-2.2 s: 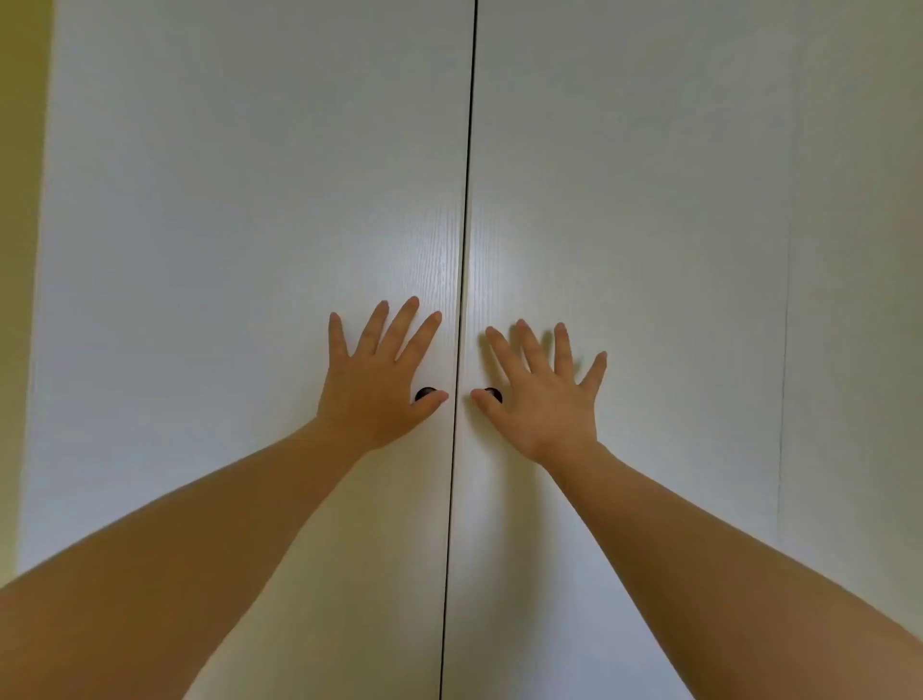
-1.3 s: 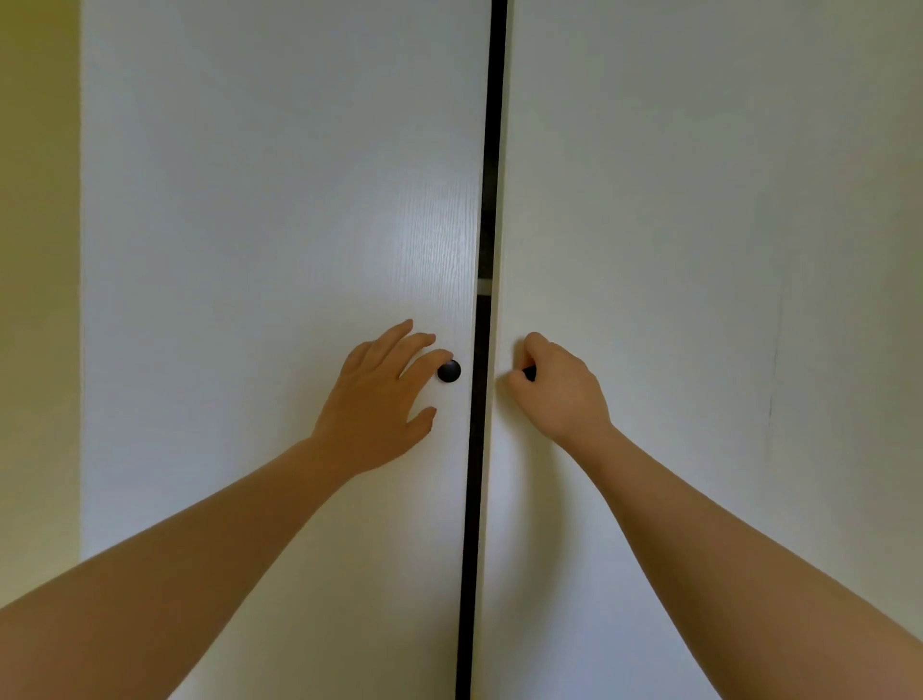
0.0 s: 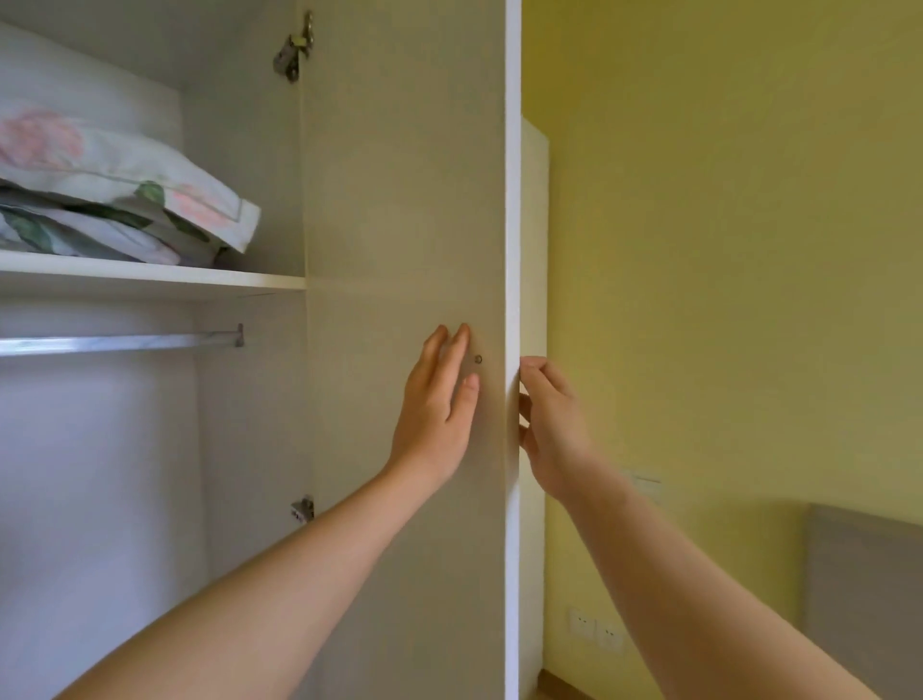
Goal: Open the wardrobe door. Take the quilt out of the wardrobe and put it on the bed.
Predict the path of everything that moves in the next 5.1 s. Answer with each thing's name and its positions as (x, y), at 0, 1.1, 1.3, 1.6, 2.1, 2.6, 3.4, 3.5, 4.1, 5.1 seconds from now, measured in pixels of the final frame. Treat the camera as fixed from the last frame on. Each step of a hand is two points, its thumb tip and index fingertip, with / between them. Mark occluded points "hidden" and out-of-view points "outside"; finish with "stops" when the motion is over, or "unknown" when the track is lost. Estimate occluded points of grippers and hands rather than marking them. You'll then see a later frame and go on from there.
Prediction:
white wardrobe door, right-hinged: (411, 349) (213, 112) stops
left hand: (468, 368)/(462, 318) outside outside outside outside outside unknown
right hand: (515, 360)/(503, 372) (129, 363)/(119, 331) outside outside outside outside unknown

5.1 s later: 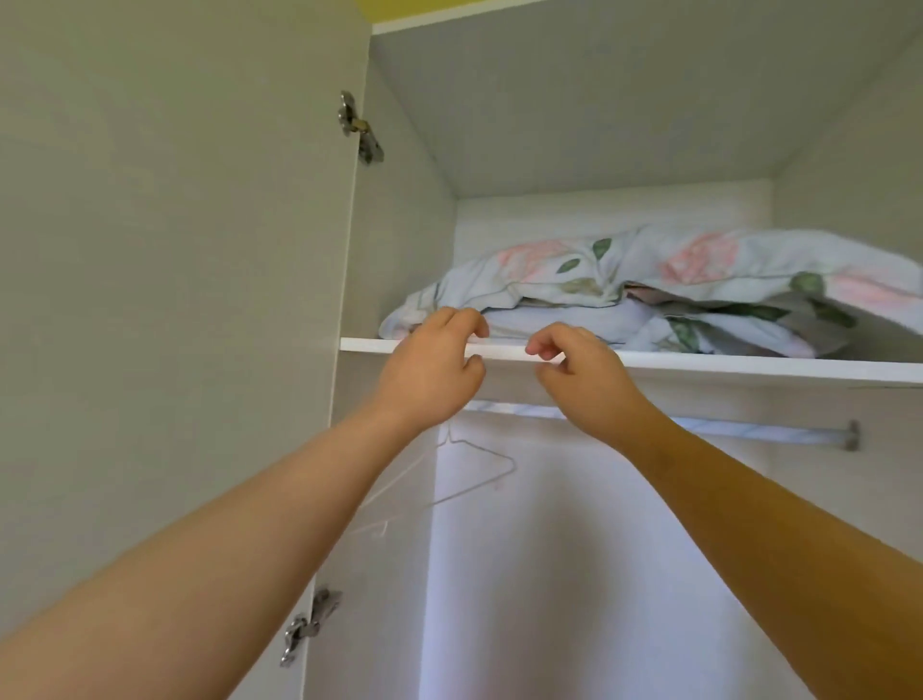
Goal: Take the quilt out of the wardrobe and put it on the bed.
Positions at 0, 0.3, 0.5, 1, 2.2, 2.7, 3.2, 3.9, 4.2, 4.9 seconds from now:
floral pillow with pink blossoms: (649, 270) (649, 270) (649, 270) (600, 277) (636, 294) (613, 292) (615, 268) (638, 230) (637, 243) (647, 305)
left hand: (471, 352)/(482, 329) (553, 343)/(558, 321) (572, 328)/(577, 306) (565, 293)/(568, 260) (600, 271)/(577, 245) (568, 292)/(565, 303) (593, 286)/(576, 231) (620, 182)/(588, 49) (606, 177)/(577, 158) (650, 175)/(634, 175)
right hand: (541, 359)/(525, 350) (653, 366)/(635, 353) (664, 346)/(651, 331) (631, 305)/(630, 283) (685, 327)/(666, 342) (654, 290)/(634, 247) (650, 289)/(641, 290) (631, 169)/(685, 43) (647, 167)/(686, 133) (778, 158)/(804, 152)

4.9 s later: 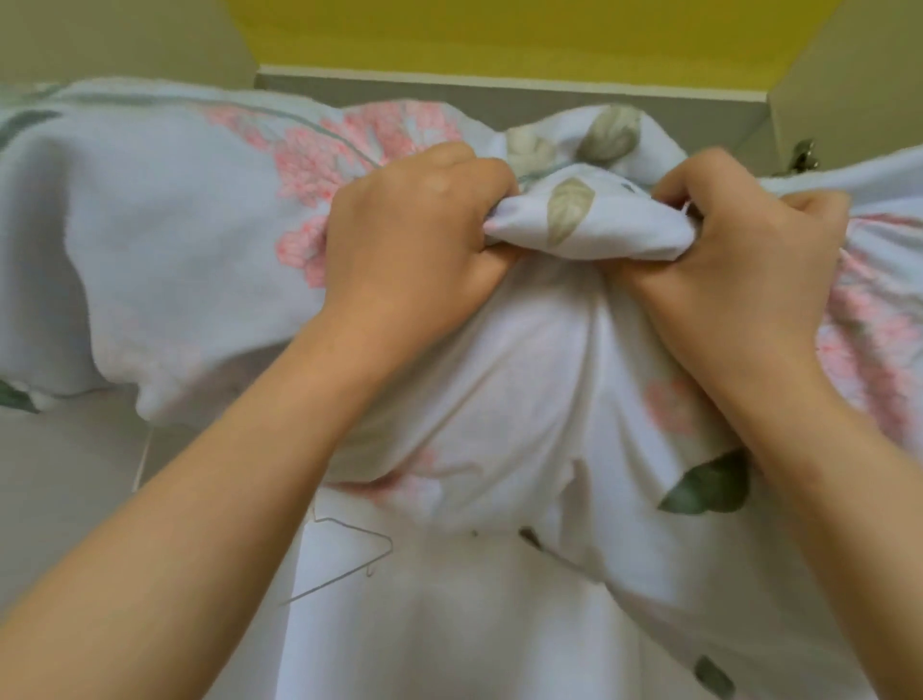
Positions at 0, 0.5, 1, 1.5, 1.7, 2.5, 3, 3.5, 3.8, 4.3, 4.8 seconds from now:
floral pillow with pink blossoms: (505, 354) (525, 590) outside outside outside hidden hidden hidden hidden hidden hidden
left hand: (506, 214)/(493, 218) (511, 398)/(482, 396) (499, 601)/(480, 599) outside outside unknown
right hand: (622, 219)/(642, 217) (549, 396)/(583, 391) (510, 622)/(560, 619) outside outside unknown

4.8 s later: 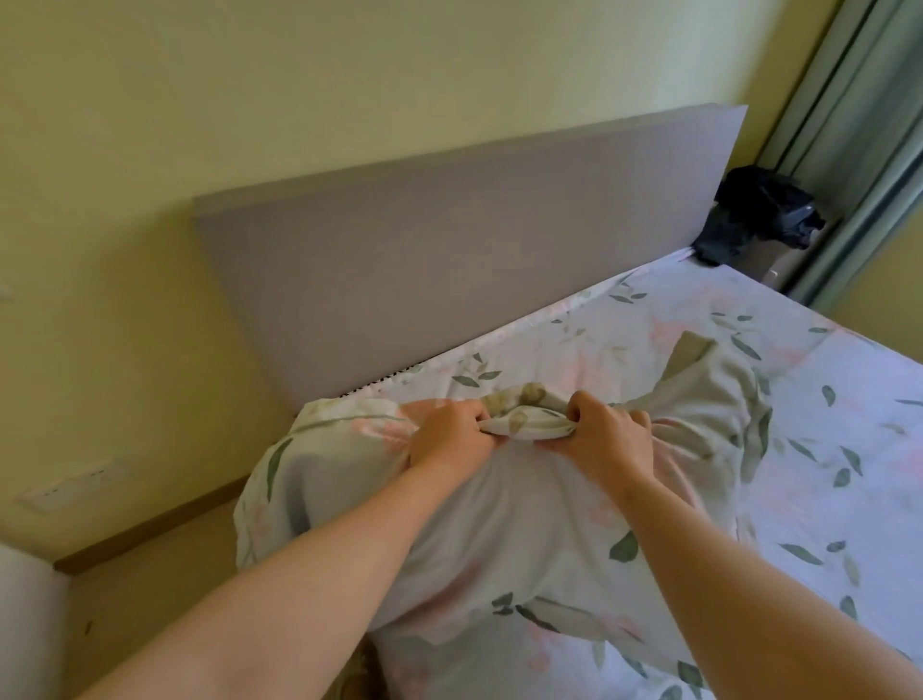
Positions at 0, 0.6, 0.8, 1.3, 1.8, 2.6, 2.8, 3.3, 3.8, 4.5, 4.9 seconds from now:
floral pillow with pink blossoms: (512, 512) (469, 448) (458, 437) (459, 465) (460, 453) (463, 408) (464, 410) (460, 413) (458, 412) (465, 418) (465, 418)
left hand: (508, 428)/(483, 439) (447, 392)/(454, 385) (445, 433)/(441, 407) (451, 465)/(437, 435) (442, 424)/(431, 421) (381, 404)/(359, 389) (373, 397)/(342, 398) (356, 400)/(339, 393) (314, 433)/(295, 422) (452, 524)/(452, 515) (451, 576)/(449, 575)
right hand: (539, 421)/(573, 419) (476, 415)/(497, 380) (467, 427)/(493, 407) (475, 437)/(506, 419) (488, 415)/(489, 416) (464, 418)/(506, 436) (458, 419)/(493, 455) (473, 443)/(482, 469) (436, 513)/(446, 531) (492, 542)/(494, 551) (519, 600)/(515, 604)

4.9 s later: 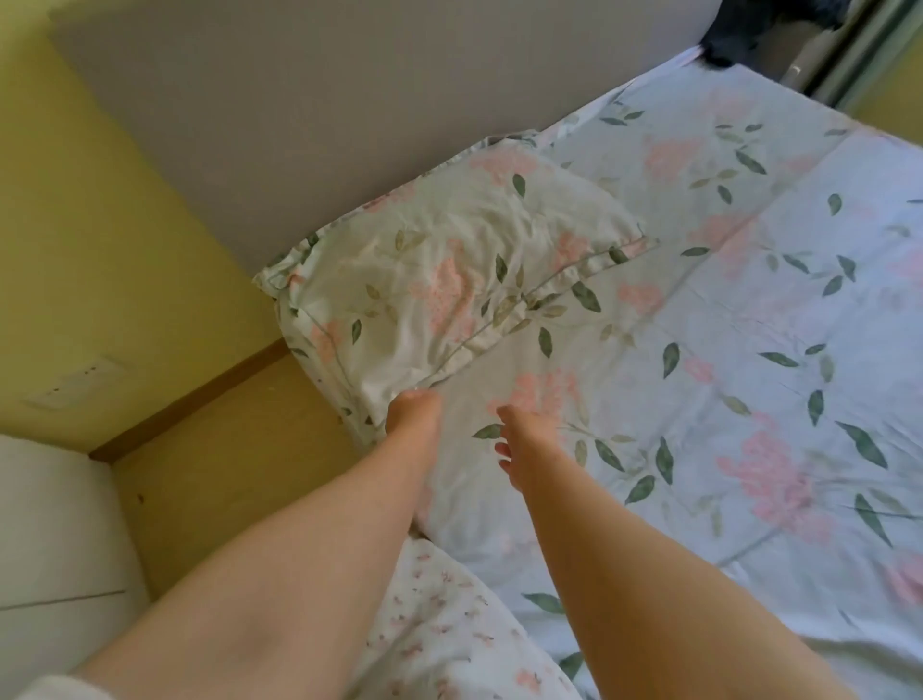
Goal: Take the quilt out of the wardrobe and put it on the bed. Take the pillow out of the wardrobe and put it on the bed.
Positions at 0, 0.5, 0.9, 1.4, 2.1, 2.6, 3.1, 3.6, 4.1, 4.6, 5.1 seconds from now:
left hand: (429, 402)/(430, 404) (403, 454)/(410, 445) (153, 340)/(149, 332) unknown
right hand: (496, 414)/(495, 420) (479, 481)/(472, 473) (330, 334)/(299, 354) unknown

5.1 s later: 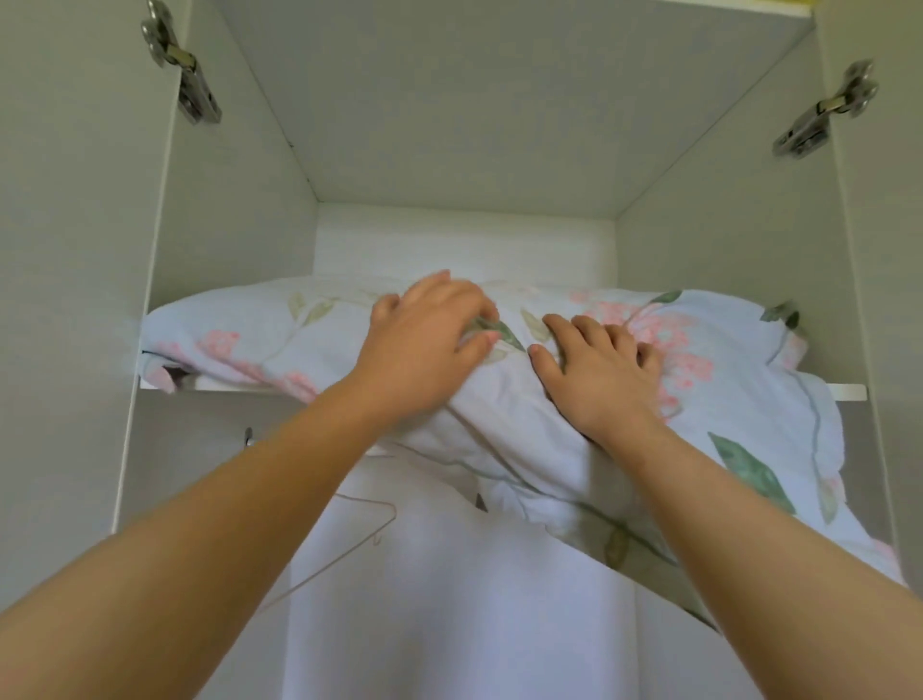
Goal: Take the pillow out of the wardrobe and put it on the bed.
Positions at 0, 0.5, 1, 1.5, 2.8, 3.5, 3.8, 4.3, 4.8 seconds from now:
floral pillow with green leaves: (505, 390) (501, 385) (494, 392) (416, 439) (344, 505) outside outside hidden hidden
left hand: (494, 323)/(494, 310) (433, 321)/(444, 322) (425, 341)/(431, 344) (443, 288)/(370, 202) (371, 324)/(363, 335) (458, 505)/(415, 469) outside outside unknown
right hand: (535, 340)/(545, 313) (538, 355)/(553, 321) (520, 336)/(551, 271) (466, 364)/(524, 289) (410, 307)/(459, 259) (480, 466)/(510, 435) outside/(532, 648) outside unknown

